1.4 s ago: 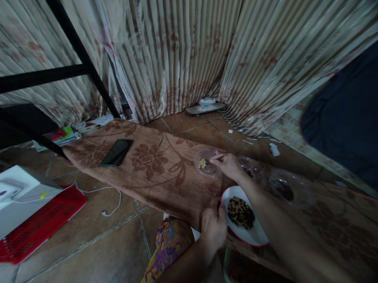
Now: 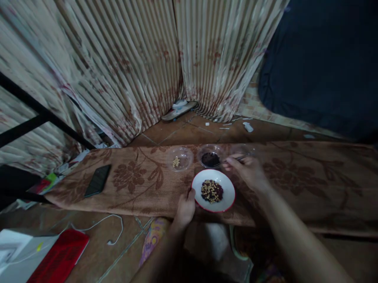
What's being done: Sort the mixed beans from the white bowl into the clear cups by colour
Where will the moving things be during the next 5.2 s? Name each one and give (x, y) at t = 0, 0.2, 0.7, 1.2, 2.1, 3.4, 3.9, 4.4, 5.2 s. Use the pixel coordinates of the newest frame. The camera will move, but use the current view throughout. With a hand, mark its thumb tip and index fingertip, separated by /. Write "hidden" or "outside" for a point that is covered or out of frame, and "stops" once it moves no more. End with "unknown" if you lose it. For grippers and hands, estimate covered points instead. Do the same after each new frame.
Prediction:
metal tweezers: (232, 161) (231, 170) (222, 175) (218, 174) (219, 174) (217, 173) (217, 174) (201, 151) (219, 170)
left hand: (194, 189)/(198, 189) (197, 186)/(200, 188) (199, 183)/(202, 186) (194, 178)/(198, 180) (192, 179)/(196, 180) (192, 180)/(196, 181) (192, 180)/(196, 182) (192, 181)/(195, 183) (192, 179)/(195, 178)
right hand: (227, 158)/(226, 161) (221, 174)/(221, 172) (216, 178)/(215, 180) (214, 177)/(213, 179) (214, 178)/(213, 181) (212, 178)/(211, 179) (211, 177)/(210, 179) (198, 153)/(198, 154) (216, 171)/(215, 174)

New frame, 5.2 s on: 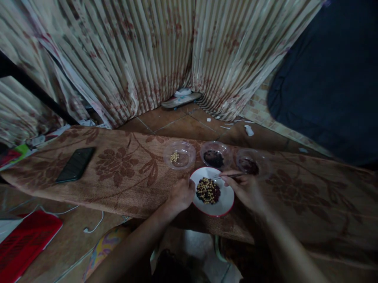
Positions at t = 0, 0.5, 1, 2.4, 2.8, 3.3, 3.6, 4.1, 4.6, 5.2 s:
metal tweezers: (227, 176) (222, 178) (222, 178) (197, 154) (228, 173) (222, 178) (222, 178) (224, 178) (221, 181) (225, 177)
right hand: (223, 177)/(220, 179) (217, 180)/(213, 179) (216, 181)/(213, 180) (194, 156)/(191, 156) (222, 173)/(219, 171) (215, 180)/(211, 178) (216, 180)/(211, 180) (217, 180)/(214, 178) (215, 183)/(211, 181) (220, 178)/(216, 177)

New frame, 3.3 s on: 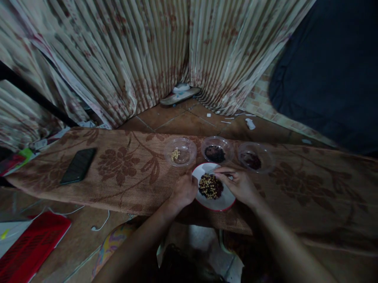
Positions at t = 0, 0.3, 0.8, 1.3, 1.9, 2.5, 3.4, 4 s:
metal tweezers: (223, 173) (223, 173) (226, 173) (223, 176) (227, 172) (215, 152) (222, 174) (224, 173)
right hand: (217, 175)/(212, 174) (217, 175)/(213, 175) (219, 175)/(215, 174) (217, 178)/(213, 177) (221, 174)/(218, 172) (209, 155)/(206, 153) (217, 176)/(213, 176) (219, 174)/(215, 174)

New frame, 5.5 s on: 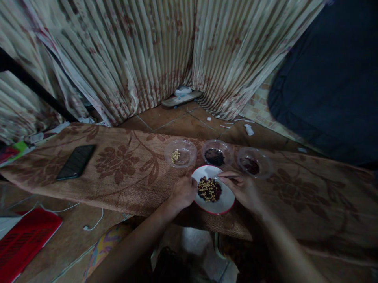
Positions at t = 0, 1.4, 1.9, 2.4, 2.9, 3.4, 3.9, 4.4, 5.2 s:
metal tweezers: (227, 178) (224, 179) (225, 178) (202, 149) (226, 173) (221, 175) stops
right hand: (221, 179)/(217, 178) (220, 181)/(215, 179) (220, 180)/(217, 179) (198, 150)/(195, 150) (220, 173)/(217, 171) (216, 177)/(213, 175) (216, 178)/(213, 177) stops

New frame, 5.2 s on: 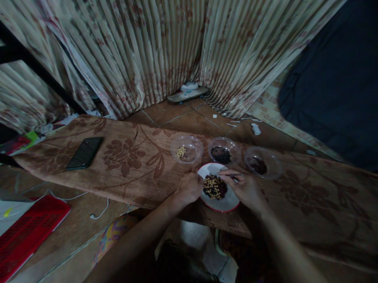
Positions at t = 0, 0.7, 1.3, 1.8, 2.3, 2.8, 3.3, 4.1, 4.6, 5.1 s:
metal tweezers: (228, 175) (228, 176) (218, 149) (233, 172) (225, 176) (224, 176) (225, 175) (223, 176) (224, 176) (233, 168)
right hand: (223, 178)/(218, 175) (223, 177)/(218, 175) (212, 150)/(208, 150) (226, 172)/(222, 170) (219, 178)/(215, 177) (219, 178)/(214, 177) (221, 177)/(216, 177) (219, 178)/(214, 178) (219, 178)/(215, 177) (227, 168)/(223, 168)

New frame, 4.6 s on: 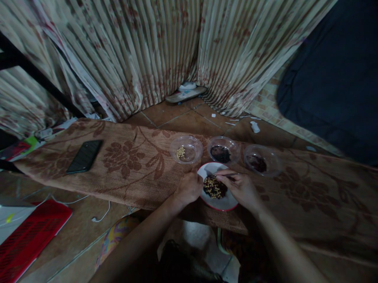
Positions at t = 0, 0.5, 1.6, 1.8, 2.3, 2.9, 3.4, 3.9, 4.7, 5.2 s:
metal tweezers: (223, 175) (233, 167) (232, 172) (229, 172) (224, 173) (224, 175) (224, 176) (223, 176) (224, 176) (229, 159)
right hand: (219, 177)/(214, 177) (227, 167)/(223, 167) (225, 173)/(222, 173) (224, 174)/(219, 174) (221, 174)/(216, 174) (220, 177)/(216, 176) (220, 178)/(215, 178) (219, 178)/(215, 177) (220, 178)/(215, 177) (220, 159)/(216, 159)

